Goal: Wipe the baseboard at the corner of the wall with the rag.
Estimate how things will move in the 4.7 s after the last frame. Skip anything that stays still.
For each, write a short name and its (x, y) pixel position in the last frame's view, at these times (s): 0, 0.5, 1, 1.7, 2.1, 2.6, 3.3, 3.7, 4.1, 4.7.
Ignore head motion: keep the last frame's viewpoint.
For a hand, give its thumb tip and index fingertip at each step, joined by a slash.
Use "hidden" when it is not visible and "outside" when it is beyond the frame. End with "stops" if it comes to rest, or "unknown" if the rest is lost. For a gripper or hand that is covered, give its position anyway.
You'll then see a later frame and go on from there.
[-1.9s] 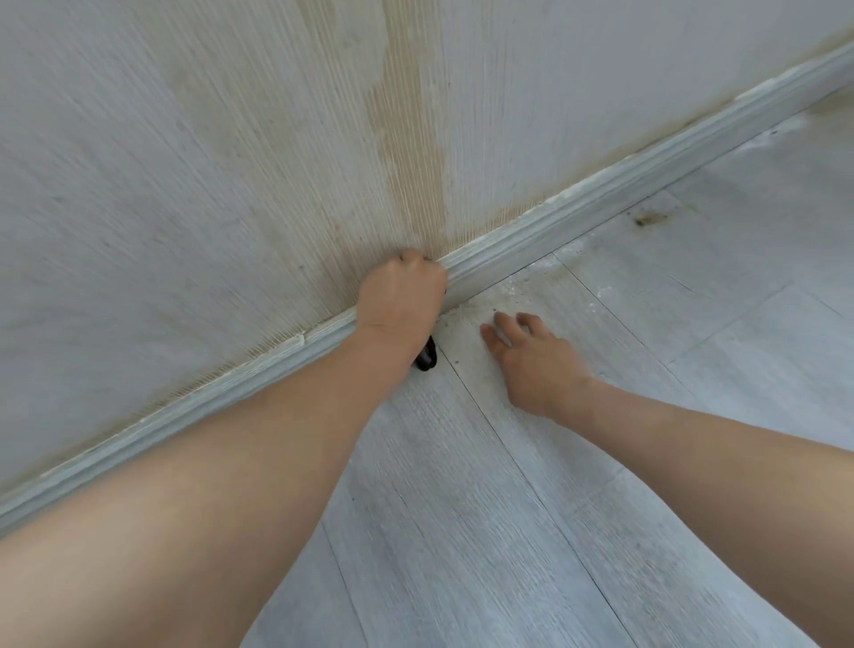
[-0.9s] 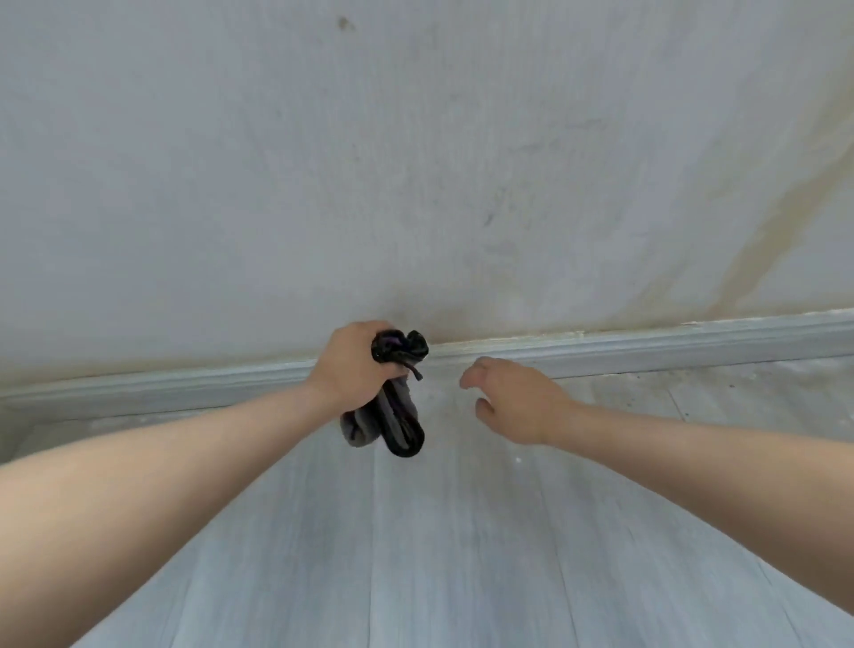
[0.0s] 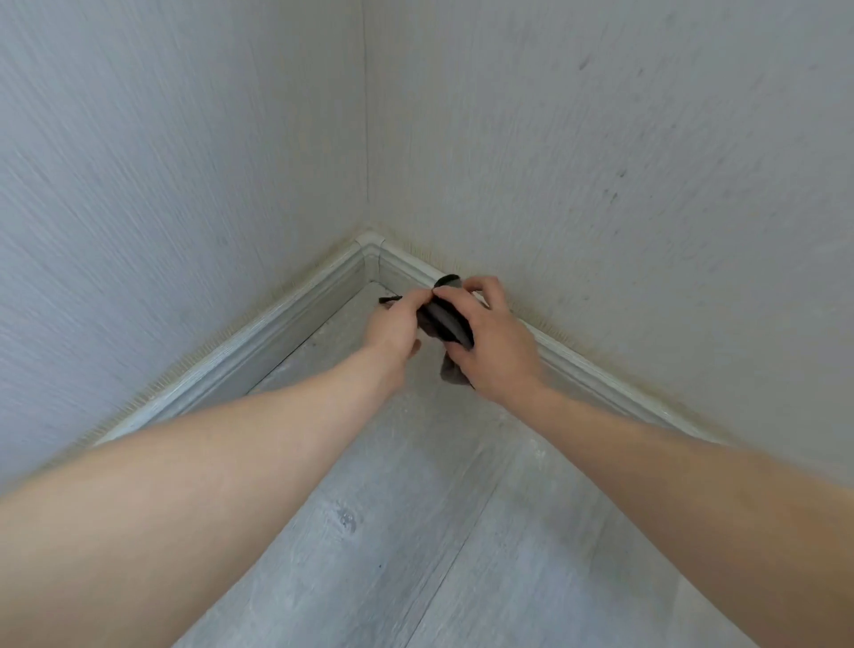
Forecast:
gray rag with black trim: (446, 325) (465, 293) (418, 276) (427, 280) (425, 279) (448, 294) (460, 301) (495, 322) (469, 308) (503, 329)
left hand: (424, 294)/(428, 304) (376, 349)/(373, 316) (378, 353)/(376, 331) (378, 353)/(375, 335) (379, 351)/(376, 333) (380, 352)/(377, 334) (378, 353)/(374, 338) (374, 350)/(379, 330) (404, 366)/(415, 333) (406, 369)/(415, 333)
right hand: (451, 340)/(435, 284) (453, 315)/(442, 297) (399, 315)/(394, 302) (413, 308)/(402, 290) (408, 314)/(399, 298) (428, 322)/(424, 307) (438, 328)/(435, 316) (480, 346)/(469, 324) (451, 334)/(448, 326) (485, 355)/(475, 338)

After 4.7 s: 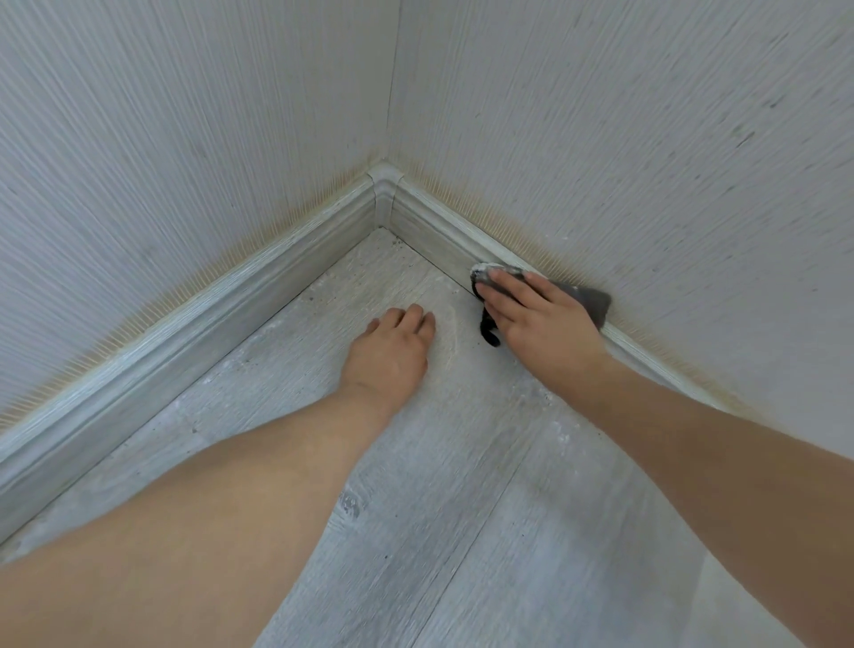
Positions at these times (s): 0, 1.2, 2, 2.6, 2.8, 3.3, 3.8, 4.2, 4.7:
gray rag with black trim: (536, 297) (646, 378) (658, 390) (692, 407) (697, 413) (779, 479) outside (815, 509) outside
left hand: (421, 335)/(433, 293) (522, 420)/(526, 365) (522, 425)/(526, 369) (517, 431)/(520, 376) (515, 429)/(510, 387) (636, 549)/(658, 485) (627, 566)/(644, 497) (651, 569)/(649, 509) (737, 632)/(753, 571)
right hand: (512, 325)/(501, 304) (622, 399)/(598, 370) (628, 408)/(616, 405) (662, 420)/(647, 419) (670, 434)/(650, 424) (734, 505)/(734, 493) (848, 578)/(842, 570) (776, 542)/(780, 535) (850, 586)/(834, 582)

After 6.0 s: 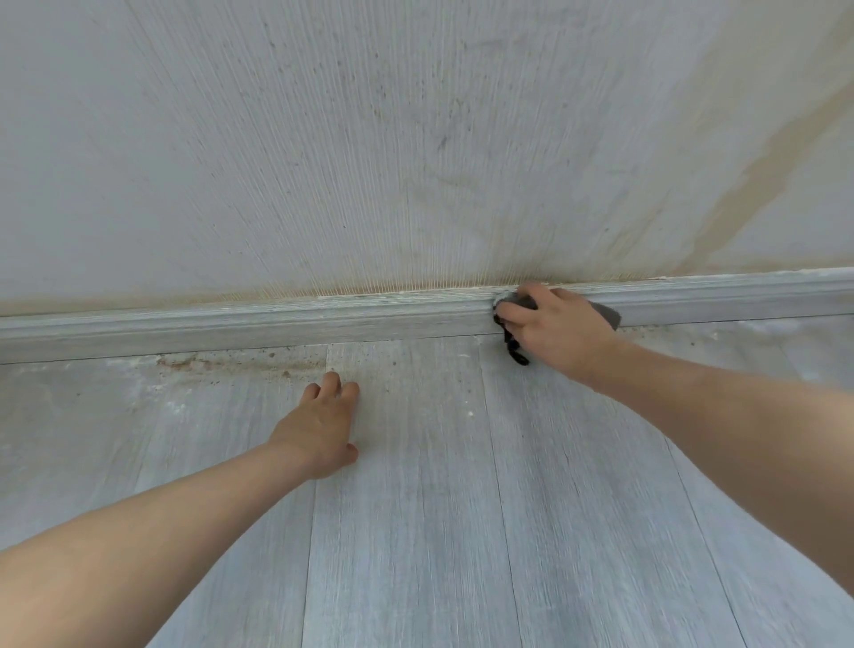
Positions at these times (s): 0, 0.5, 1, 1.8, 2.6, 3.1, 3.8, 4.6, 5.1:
gray rag with black trim: (550, 315) (573, 313) (522, 325) (633, 323) (590, 320) (649, 310) (655, 309) (690, 303) (736, 310)
left hand: (357, 441)/(355, 392) (394, 427)/(400, 379) (434, 387)/(442, 338) (509, 337)/(548, 288) (517, 323)/(558, 277) (520, 315)/(562, 270) (532, 326)/(562, 274) (603, 380)/(606, 312) (684, 341)/(672, 286)
right hand: (549, 349)/(537, 341) (574, 347)/(562, 337) (554, 362)/(538, 347) (663, 330)/(655, 334) (606, 302)/(598, 333) (655, 343)/(650, 340) (678, 340)/(676, 340) (688, 335)/(688, 335) (729, 317)/(704, 320)

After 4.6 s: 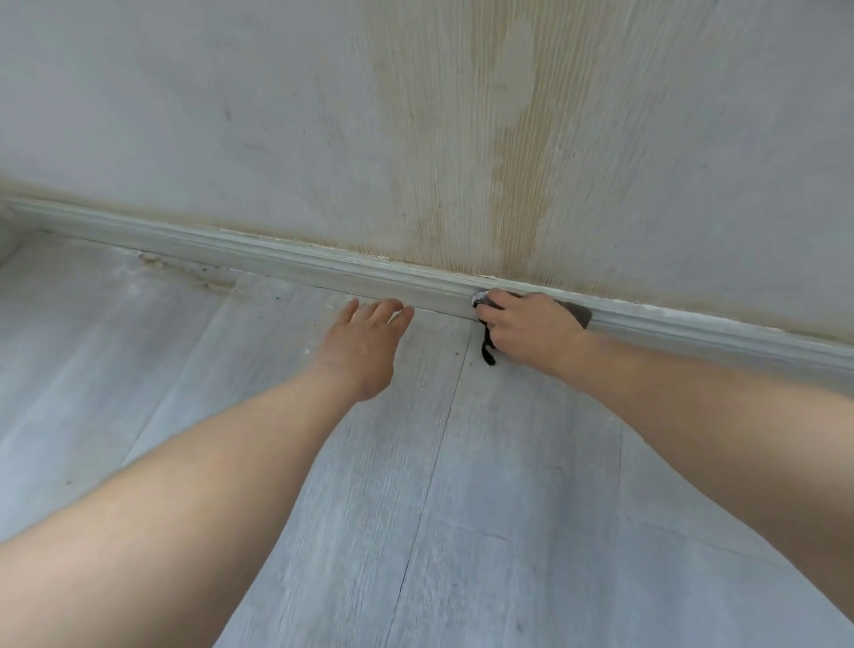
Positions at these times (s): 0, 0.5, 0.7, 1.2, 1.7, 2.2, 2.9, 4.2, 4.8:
gray rag with black trim: (527, 311) (561, 329) (512, 355) (489, 349) (478, 327) (444, 331) (480, 349) (461, 331) (422, 292)
left hand: (381, 348)/(411, 293) (447, 332)/(470, 284) (463, 303)/(449, 297) (470, 300)/(479, 324) (428, 272)/(454, 290) (381, 269)/(408, 323) (464, 369)/(444, 303) (458, 339)/(464, 294) (421, 287)/(441, 270)
right hand: (516, 341)/(516, 341) (544, 332)/(529, 330) (528, 368)/(495, 343) (481, 362)/(492, 307) (536, 384)/(509, 326) (513, 255)/(485, 291) (491, 326)/(480, 317) (466, 307)/(462, 306) (625, 343)/(612, 290)

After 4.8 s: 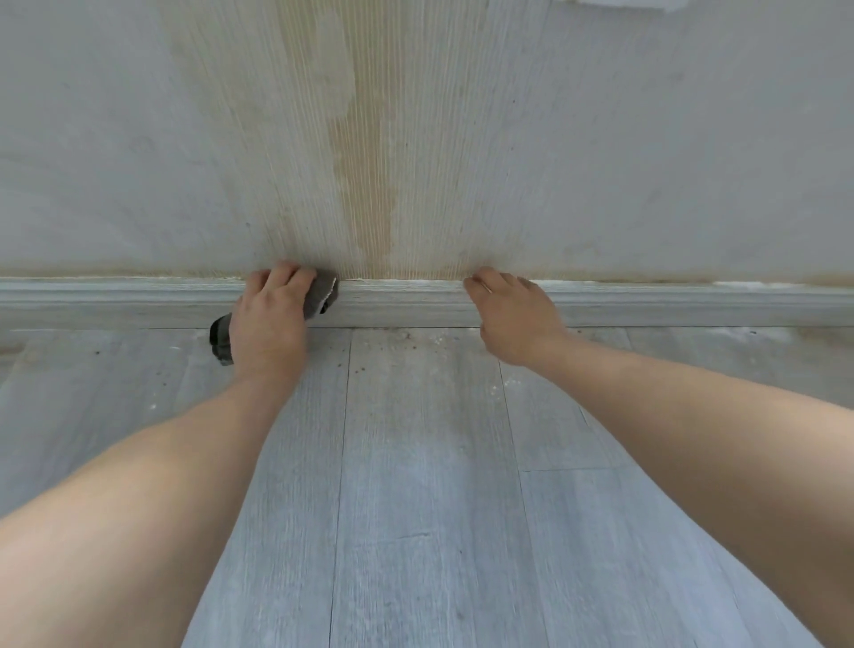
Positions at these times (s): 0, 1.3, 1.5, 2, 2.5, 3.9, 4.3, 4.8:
gray rag with black trim: (287, 307) (322, 311) (330, 309) (320, 299) (356, 297) (441, 293) (381, 289) (383, 293)
left hand: (285, 302)/(304, 281) (318, 302)/(330, 268) (331, 300)/(342, 267) (302, 299)/(315, 277) (343, 286)/(345, 276) (427, 293)/(437, 278) (364, 288)/(367, 273) (367, 287)/(376, 266)
right hand: (488, 317)/(468, 274) (545, 378)/(554, 346) (539, 380)/(555, 351) stops

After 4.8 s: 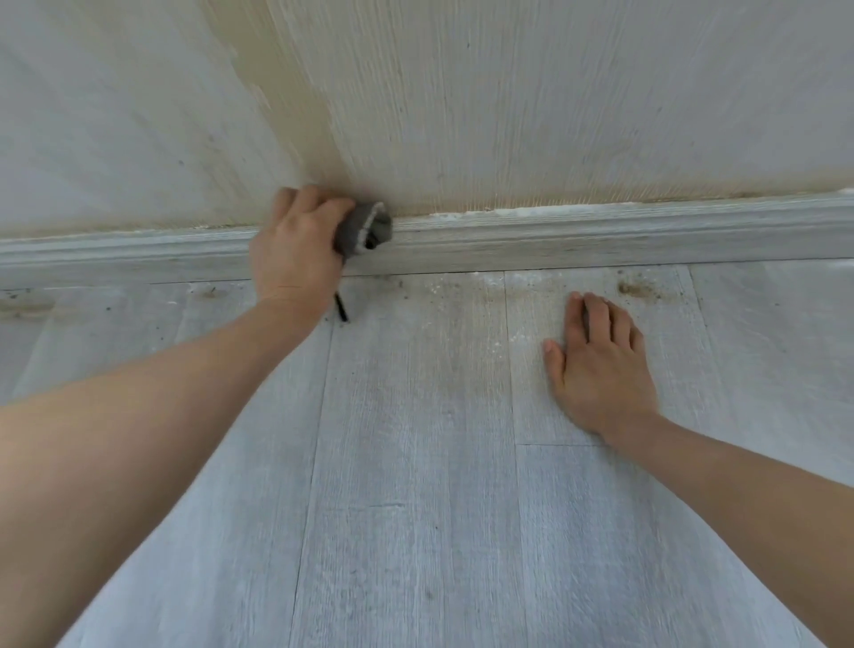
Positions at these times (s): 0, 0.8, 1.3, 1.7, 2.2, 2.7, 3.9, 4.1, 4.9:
gray rag with black trim: (354, 235) (373, 228) (370, 233) (440, 233) (425, 235) (410, 235) (434, 245) (502, 245) (500, 241)
left hand: (331, 228)/(343, 202) (347, 215)/(346, 211) (356, 210)/(348, 219) (420, 240)/(413, 239) (412, 218)/(425, 211) (388, 222)/(403, 210) (418, 223)/(428, 217) (472, 242)/(490, 233) (472, 231)/(485, 226)

